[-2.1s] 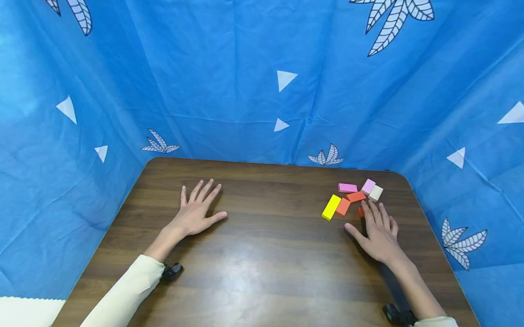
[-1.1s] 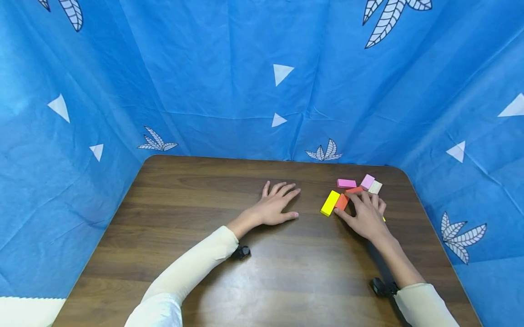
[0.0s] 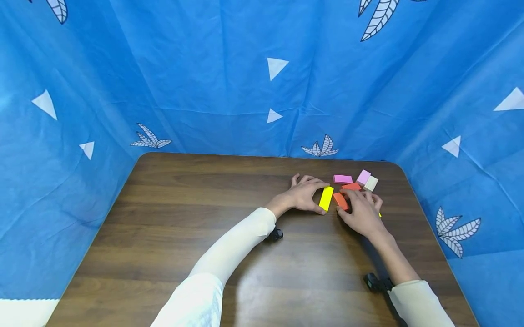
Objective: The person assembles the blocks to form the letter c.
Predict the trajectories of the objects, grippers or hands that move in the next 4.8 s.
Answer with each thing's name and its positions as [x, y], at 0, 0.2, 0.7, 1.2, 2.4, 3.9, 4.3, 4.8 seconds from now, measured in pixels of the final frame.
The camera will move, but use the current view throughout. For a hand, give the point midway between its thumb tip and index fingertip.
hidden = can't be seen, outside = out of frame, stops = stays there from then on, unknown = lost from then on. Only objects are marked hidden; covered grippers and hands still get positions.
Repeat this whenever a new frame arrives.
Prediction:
yellow block: [326, 198] [325, 197] [321, 198] [311, 201] [255, 203] [251, 206] stops
orange block: [341, 201] [341, 201] [340, 200] [334, 197] [296, 192] [271, 189] [266, 188] [260, 186]
left hand: [328, 199] [328, 198] [323, 199] [314, 203] [256, 206] [250, 209] stops
right hand: [341, 201] [344, 203] [345, 203] [337, 199] [298, 193] [271, 190] [265, 189] [261, 186]

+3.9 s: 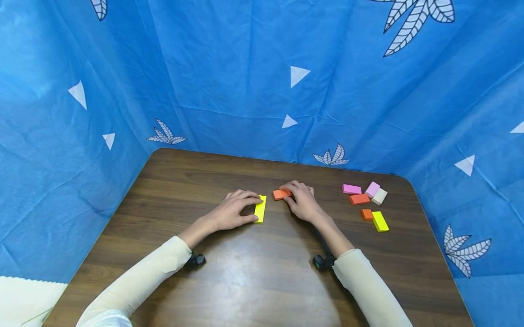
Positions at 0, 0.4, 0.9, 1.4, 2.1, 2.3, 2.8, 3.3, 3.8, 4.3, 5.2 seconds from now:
orange block: [282, 193] [276, 192] [271, 190] stops
right hand: [281, 194] [275, 193] [271, 190] [269, 189] [269, 189] [269, 189] [268, 189] [267, 188] [287, 183] [343, 188] [353, 189]

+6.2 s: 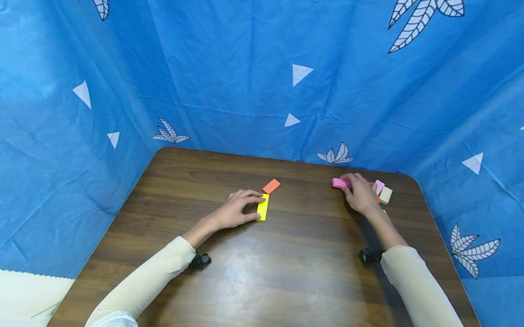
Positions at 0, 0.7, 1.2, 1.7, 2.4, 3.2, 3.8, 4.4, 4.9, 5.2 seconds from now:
pink block: [341, 183] [322, 182] [311, 181] [300, 181] [291, 179] stops
right hand: [344, 183] [324, 182] [313, 181] [302, 181] [293, 179] [287, 179] [285, 180] [306, 181] [343, 187] [371, 187]

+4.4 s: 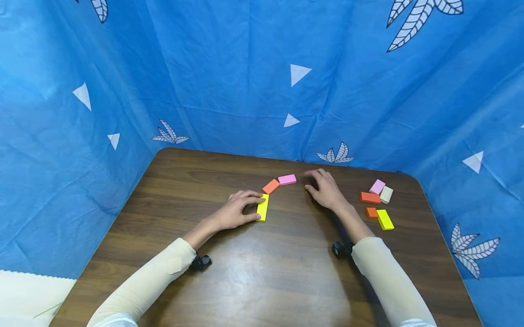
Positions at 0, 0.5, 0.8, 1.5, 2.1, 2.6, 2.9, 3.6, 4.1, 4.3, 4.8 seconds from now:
light pink block: [377, 186] [377, 186] [377, 188] [374, 186] [372, 186] [370, 185] [364, 184] [346, 182] [332, 184] [327, 183] [317, 181]
right hand: [306, 181] [344, 187] [372, 187] [376, 186] [377, 189] [375, 188] [369, 187] [350, 183] [335, 185] [330, 184] [319, 180]

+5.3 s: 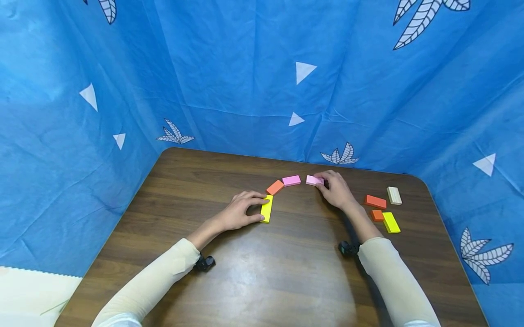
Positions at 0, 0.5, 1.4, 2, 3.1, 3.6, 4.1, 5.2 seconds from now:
orange block: [376, 202] [376, 202] [376, 202] [375, 200] [376, 200] [372, 197] [361, 198] [335, 208]
right hand: [317, 181] [311, 181] [318, 181] [372, 195] [378, 202] [375, 201] [365, 201] [339, 209]

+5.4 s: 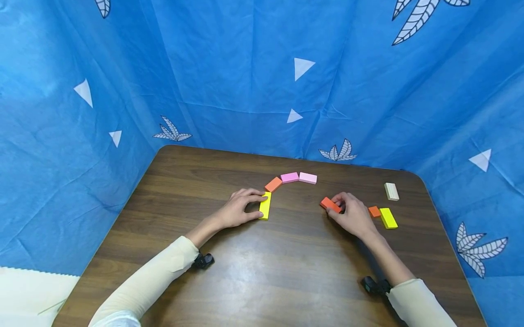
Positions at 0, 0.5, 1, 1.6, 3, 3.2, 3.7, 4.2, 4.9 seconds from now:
orange block: [331, 205] [319, 212] [302, 221] [284, 227] [267, 230] stops
right hand: [333, 207] [321, 215] [303, 224] [283, 232] [267, 230] [266, 230] [266, 229] [286, 221] [357, 217]

